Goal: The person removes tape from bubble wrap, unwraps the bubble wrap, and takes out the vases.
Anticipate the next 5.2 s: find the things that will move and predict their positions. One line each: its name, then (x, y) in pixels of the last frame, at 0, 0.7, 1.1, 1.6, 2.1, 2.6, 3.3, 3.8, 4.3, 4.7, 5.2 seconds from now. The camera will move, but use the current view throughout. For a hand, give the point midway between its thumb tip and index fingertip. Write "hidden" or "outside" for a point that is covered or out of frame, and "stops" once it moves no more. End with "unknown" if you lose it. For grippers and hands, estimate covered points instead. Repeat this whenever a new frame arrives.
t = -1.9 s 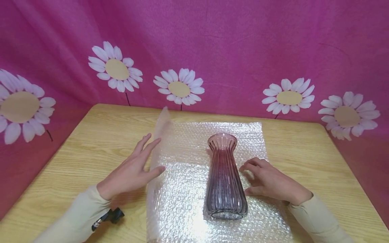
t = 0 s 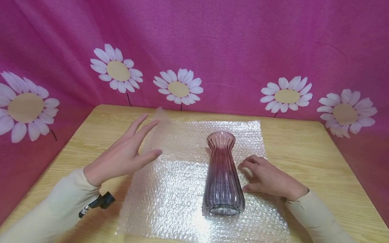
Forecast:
left hand: (164, 135) (176, 134) (181, 135) (188, 139) (190, 144) (190, 147) (191, 147) (189, 148) (187, 145) (191, 143) (198, 143)

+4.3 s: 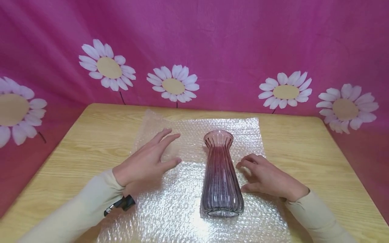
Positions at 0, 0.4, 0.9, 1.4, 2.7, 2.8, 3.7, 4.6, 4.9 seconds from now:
left hand: (184, 145) (187, 143) (194, 143) (196, 145) (189, 152) stops

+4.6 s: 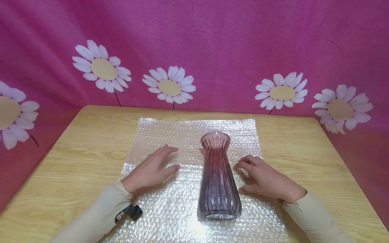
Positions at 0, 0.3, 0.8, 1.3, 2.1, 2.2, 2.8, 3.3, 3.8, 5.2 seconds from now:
left hand: (182, 155) (184, 154) (188, 150) (198, 148) (204, 146) (204, 146) (206, 145) (208, 148) (213, 151) (217, 151)

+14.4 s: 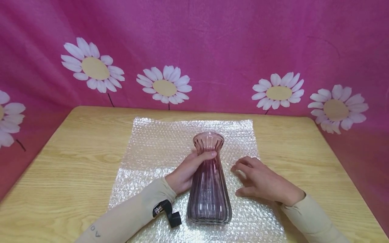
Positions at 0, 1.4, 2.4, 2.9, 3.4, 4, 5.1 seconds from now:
left hand: (217, 153) (218, 155) (218, 155) (220, 156) (221, 157) stops

